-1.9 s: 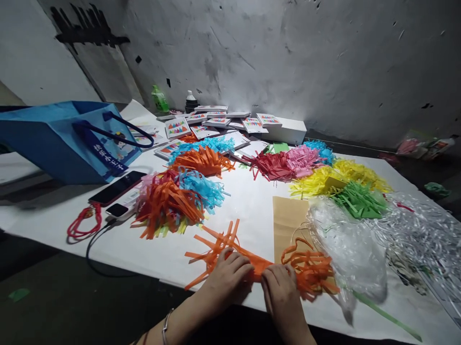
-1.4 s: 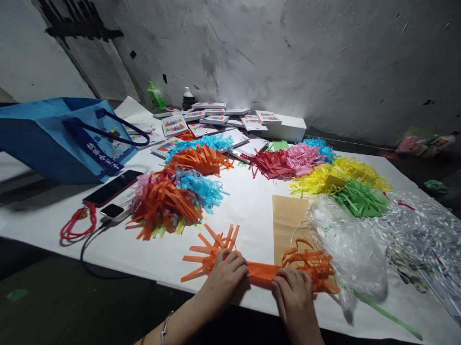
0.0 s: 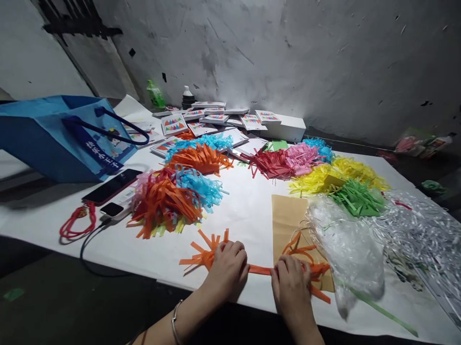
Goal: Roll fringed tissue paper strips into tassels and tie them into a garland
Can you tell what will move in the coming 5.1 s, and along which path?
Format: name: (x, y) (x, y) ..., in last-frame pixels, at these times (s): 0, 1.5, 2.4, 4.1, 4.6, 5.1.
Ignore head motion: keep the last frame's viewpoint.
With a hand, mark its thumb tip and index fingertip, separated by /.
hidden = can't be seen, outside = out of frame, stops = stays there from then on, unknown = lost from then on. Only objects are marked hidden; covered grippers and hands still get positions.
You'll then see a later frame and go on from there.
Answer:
orange tissue paper tassel: (259, 270) (262, 275) (295, 299) hidden hidden (309, 287)
left hand: (245, 260)/(245, 265) (257, 271)/(255, 278) (297, 281)/(288, 293) (326, 226)/(327, 223) (346, 232)/(339, 231) (313, 276)/(301, 280)
right hand: (277, 267)/(273, 268) (268, 278)/(263, 278) (295, 295)/(297, 280) unknown

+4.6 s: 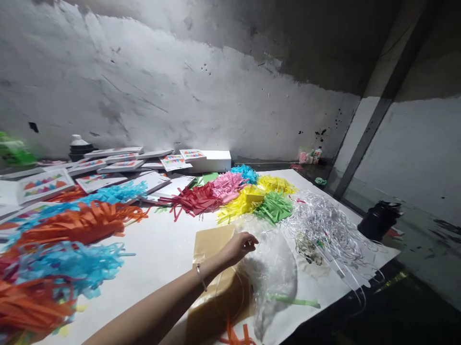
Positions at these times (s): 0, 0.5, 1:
orange tissue paper tassel: hidden (205, 336) outside
left hand: (260, 246)/(257, 247) (197, 320)/(199, 333) (168, 344)/outside

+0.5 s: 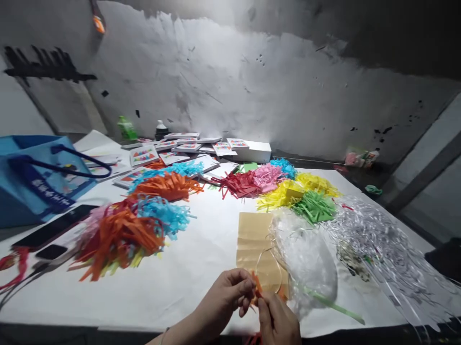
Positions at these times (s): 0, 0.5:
orange tissue paper tassel: (257, 295) (240, 308)
left hand: (255, 281)/(252, 291) (234, 289)/(231, 308)
right hand: (262, 302)/(253, 305) (240, 311)/(234, 314)

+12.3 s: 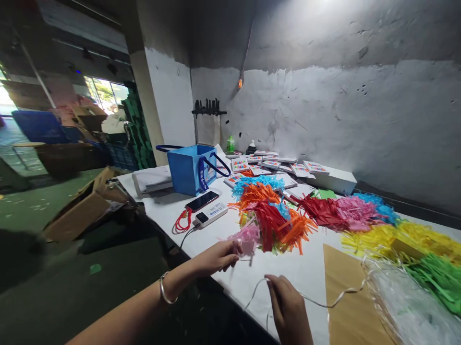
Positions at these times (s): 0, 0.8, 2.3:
long white ribbon: (317, 303) (310, 296) (314, 302)
left hand: (242, 258)/(241, 257) (238, 276)/(231, 255) (289, 319)/(280, 330)
right hand: (269, 285)/(262, 278) (273, 279)/(267, 289) (296, 322)/(289, 343)

